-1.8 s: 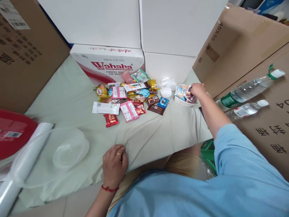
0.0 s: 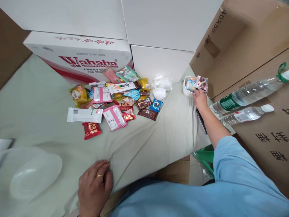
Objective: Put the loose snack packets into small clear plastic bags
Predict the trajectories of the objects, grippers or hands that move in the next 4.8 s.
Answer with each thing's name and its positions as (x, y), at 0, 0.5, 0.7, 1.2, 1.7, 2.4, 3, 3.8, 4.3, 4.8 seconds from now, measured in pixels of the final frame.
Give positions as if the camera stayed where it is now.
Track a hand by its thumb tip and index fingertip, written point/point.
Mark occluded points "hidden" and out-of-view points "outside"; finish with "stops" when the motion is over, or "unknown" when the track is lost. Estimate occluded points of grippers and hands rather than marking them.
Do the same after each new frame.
small plastic-wrapped snack packet: (202, 83) (196, 65) (195, 65) (193, 65) (193, 65) (193, 65) hidden hidden hidden hidden
white bowl of snack packets: (195, 87) (192, 69) stops
clear plastic wrap sheet: hidden hidden hidden hidden (159, 89) (121, 155) (121, 162) (139, 158) (136, 171) (119, 173)
crumpled clear plastic wrap sheet: hidden hidden hidden hidden (164, 88) (151, 140) (161, 120) stops
right hand: (194, 94)/(193, 94) (190, 76)/(190, 76) unknown

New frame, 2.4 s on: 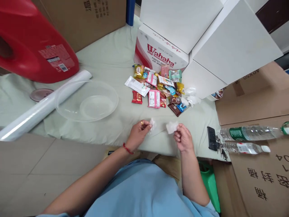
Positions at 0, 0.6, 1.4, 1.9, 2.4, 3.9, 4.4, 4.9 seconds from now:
clear plastic wrap sheet: (152, 125) (152, 129) (164, 133) (164, 138) (150, 134) (161, 130) (152, 131) (154, 132)
crumpled clear plastic wrap sheet: (172, 127) (185, 118) stops
left hand: (153, 125)/(150, 128) (151, 125)/(148, 129) (144, 123)/(142, 129) (157, 123)/(154, 129) (150, 119)/(150, 126) (149, 115)/(147, 126) (135, 120)/(133, 126) (147, 134)/(150, 128)
right hand: (177, 127)/(179, 128) (160, 130)/(158, 131) (174, 122)/(175, 125) (181, 125)/(180, 126) (151, 138)/(152, 133) (162, 137)/(157, 135) (173, 143)/(168, 141) (168, 126)/(169, 119)

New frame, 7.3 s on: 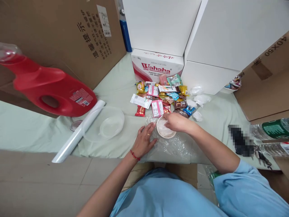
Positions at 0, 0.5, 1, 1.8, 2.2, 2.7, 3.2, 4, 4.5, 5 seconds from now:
clear plastic wrap sheet: (171, 143) (171, 143) (171, 143) (171, 143) (171, 143) (171, 143) (179, 135) (167, 141) (165, 142) (165, 142)
white paper cup with blue print: (166, 127) (166, 127) (166, 127) (168, 128) (237, 114) hidden hidden hidden hidden hidden
crumpled white plastic wad: (166, 127) (163, 128) (196, 99) (196, 92) stops
left hand: (156, 138)/(156, 124) (156, 137)/(159, 126) (155, 137)/(158, 126) (155, 138)/(158, 125) (156, 139)/(160, 131) (157, 142)/(161, 131) (149, 143)/(154, 132) (155, 137)/(157, 128) (159, 147)/(158, 132) (158, 145)/(158, 131)
right hand: (167, 124)/(164, 119) (164, 135)/(163, 128) (190, 103)/(197, 90) (179, 139)/(171, 139) (241, 117)/(240, 118) unknown

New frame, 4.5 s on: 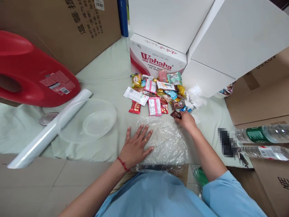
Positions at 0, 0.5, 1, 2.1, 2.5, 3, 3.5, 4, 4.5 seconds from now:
clear plastic wrap sheet: (163, 142) (163, 142) (163, 142) (163, 142) (161, 142) (161, 140) (161, 139) (161, 130) (157, 130)
brown snack packets: (177, 112) (177, 107) (163, 138) (159, 139) (162, 138) stops
left hand: (154, 148)/(153, 132) (153, 146)/(153, 131) (153, 144)/(153, 129) (144, 146)/(149, 133) (131, 163)/(144, 154) (137, 154)/(142, 153) (138, 151)/(142, 151) (135, 132)/(133, 131) (155, 142)/(162, 135)
right hand: (176, 118)/(179, 115) (180, 110)/(175, 103) (168, 143)/(167, 136) (166, 145)/(160, 134) (179, 170)/(173, 164) (178, 144)/(176, 145) (176, 146)/(174, 148) (178, 127)/(178, 127) (163, 123)/(160, 120)

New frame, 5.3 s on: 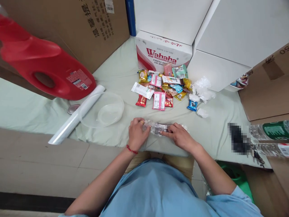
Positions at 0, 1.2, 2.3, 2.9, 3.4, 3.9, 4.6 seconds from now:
clear plastic wrap sheet: (160, 128) (158, 126) (148, 131) (173, 124) (222, 100) (217, 96) (217, 96)
crumpled clear plastic wrap sheet: (203, 113) (203, 113) (203, 113) (203, 113) (203, 113) (201, 113) (168, 127)
brown snack packets: (162, 129) (158, 126) (148, 131) (173, 124) (222, 100) (217, 96) (217, 96)
clear plastic bowl: (103, 111) (103, 111) (148, 132) (178, 125) (222, 101) (216, 97) (216, 97)
left hand: (151, 125)/(147, 126) (129, 132)/(132, 124) (146, 148)/(153, 138) (151, 144)/(159, 131) (137, 135)/(139, 127) (137, 135)/(140, 129) (158, 125)/(156, 130)
right hand: (170, 133)/(159, 133) (156, 136)/(159, 125) (150, 126)/(150, 127) (188, 141)/(181, 140) (225, 108)/(223, 109) (205, 115)/(201, 112) (179, 127)/(179, 129)

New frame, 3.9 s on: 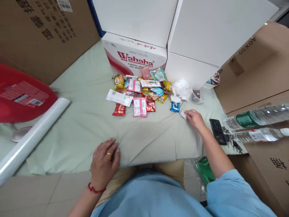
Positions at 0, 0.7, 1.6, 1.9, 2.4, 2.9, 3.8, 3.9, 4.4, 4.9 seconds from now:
crumpled clear plastic wrap sheet: (184, 115) (150, 136) (143, 148) (145, 142) (154, 148) (150, 136) (147, 136) (149, 135) (153, 136) (150, 138)
left hand: (117, 151)/(119, 144) (139, 137)/(138, 142) (132, 140)/(131, 144) (129, 140)/(125, 141) (148, 139)/(149, 136) (139, 134)/(139, 137) (127, 132)/(125, 135) (129, 132)/(127, 135) (133, 137)/(133, 134) (131, 138)/(131, 141)
right hand: (188, 116)/(184, 113) (162, 135)/(164, 135) (151, 137)/(152, 137) (161, 131)/(162, 131) (158, 132)/(160, 131) (164, 126)/(165, 126) (174, 135)/(176, 135) (175, 132)/(177, 132) (131, 142)/(135, 145) (137, 141)/(144, 144)

